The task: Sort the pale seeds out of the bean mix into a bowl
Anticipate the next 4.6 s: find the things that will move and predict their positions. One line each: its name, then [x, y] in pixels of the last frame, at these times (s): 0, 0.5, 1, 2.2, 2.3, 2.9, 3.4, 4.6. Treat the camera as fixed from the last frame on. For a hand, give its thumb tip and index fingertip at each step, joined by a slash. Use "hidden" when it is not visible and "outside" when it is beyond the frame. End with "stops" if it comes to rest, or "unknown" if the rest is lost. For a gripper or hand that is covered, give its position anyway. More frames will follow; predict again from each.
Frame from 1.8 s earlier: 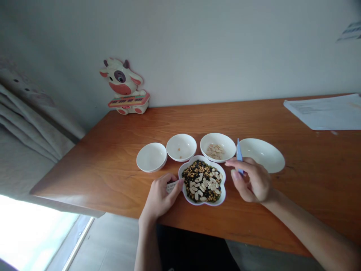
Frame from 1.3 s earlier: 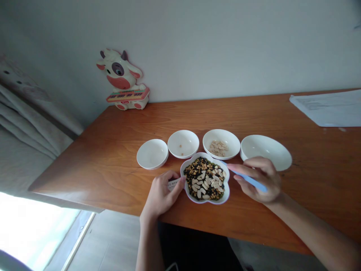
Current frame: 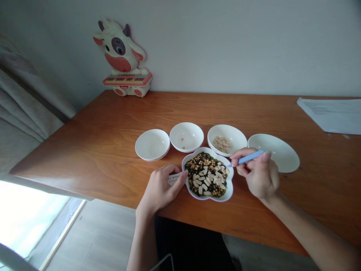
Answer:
light blue plastic fork: [246, 159] [240, 163] [240, 162] [256, 153] [249, 158] [241, 169] [239, 167] [257, 147]
right hand: [261, 153]/[231, 159] [250, 156]/[230, 167] [249, 155]/[233, 168] [285, 147]/[248, 157] [275, 150]/[243, 166] [258, 162]/[243, 182] [249, 165]/[234, 177] [289, 147]/[251, 148]

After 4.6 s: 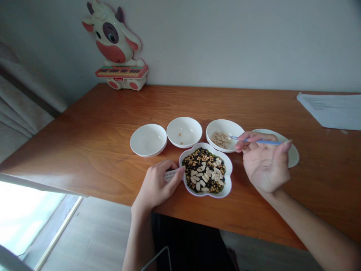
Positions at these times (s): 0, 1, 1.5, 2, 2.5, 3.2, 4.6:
light blue plastic fork: [258, 142] [247, 144] [244, 150] [247, 150] [232, 163] [227, 165] [255, 146]
right hand: [292, 141]/[252, 143] [276, 142]/[241, 146] [260, 153]/[233, 152] [273, 153]/[239, 153] [234, 185]/[223, 161] [227, 184]/[218, 164] [286, 154]/[250, 146]

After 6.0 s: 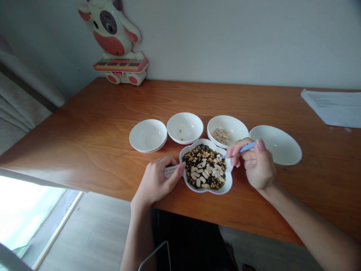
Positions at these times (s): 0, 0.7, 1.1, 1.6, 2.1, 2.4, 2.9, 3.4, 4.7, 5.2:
light blue plastic fork: [240, 151] [267, 139] [268, 138] [260, 143] [242, 148] [239, 149] [249, 147] [265, 144] [247, 150] [236, 153]
right hand: [259, 141]/[233, 157] [311, 140]/[260, 143] [308, 141]/[260, 139] [295, 139]/[250, 148] [264, 138]/[235, 152] [256, 140]/[231, 153] [279, 139]/[243, 152] [306, 140]/[258, 148] [275, 140]/[241, 156] [255, 144]/[230, 159]

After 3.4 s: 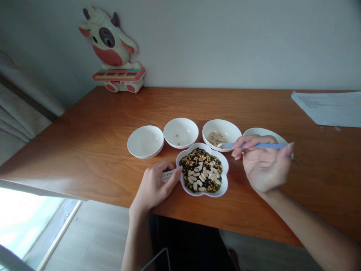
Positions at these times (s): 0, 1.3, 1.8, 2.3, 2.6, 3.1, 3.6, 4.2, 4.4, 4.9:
light blue plastic fork: [253, 146] [238, 153] [229, 155] [236, 152] [249, 148] [253, 144] [250, 144] [247, 143] [247, 144] [240, 145]
right hand: [289, 142]/[248, 150] [262, 142]/[234, 159] [245, 147]/[224, 162] [257, 141]/[231, 158] [285, 141]/[244, 154] [292, 140]/[247, 149] [289, 137]/[245, 148] [283, 136]/[241, 148] [282, 136]/[242, 149] [273, 139]/[236, 148]

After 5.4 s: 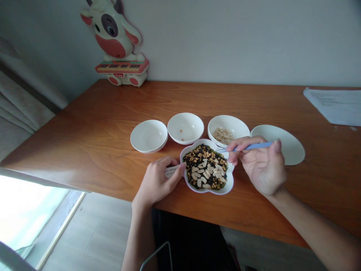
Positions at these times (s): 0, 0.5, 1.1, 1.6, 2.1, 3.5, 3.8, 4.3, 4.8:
light blue plastic fork: [245, 148] [236, 152] [232, 154] [233, 153] [227, 157] [264, 134] [257, 135] [254, 136] [258, 135]
right hand: [281, 140]/[240, 152] [257, 140]/[229, 156] [249, 147]/[224, 160] [251, 145]/[226, 160] [235, 156]/[218, 164] [310, 124]/[262, 136] [296, 127]/[251, 137] [290, 131]/[247, 139] [289, 133]/[248, 134]

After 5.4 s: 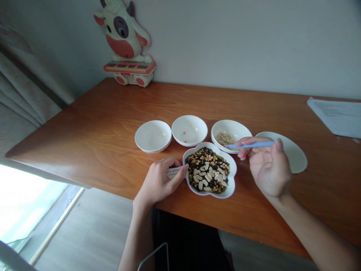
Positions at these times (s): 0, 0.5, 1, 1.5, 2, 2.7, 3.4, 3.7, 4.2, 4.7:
light blue plastic fork: [250, 145] [256, 149] [259, 145] [236, 163] [233, 179] [222, 184] [227, 182] [239, 177] [237, 170] [228, 168]
right hand: [277, 139]/[243, 145] [290, 145]/[250, 149] [249, 152]/[253, 141] [228, 166]/[222, 156] [227, 179]/[216, 174] [220, 182]/[210, 183] [225, 180]/[218, 182] [236, 175]/[226, 173] [241, 171]/[225, 169] [234, 169]/[218, 168]

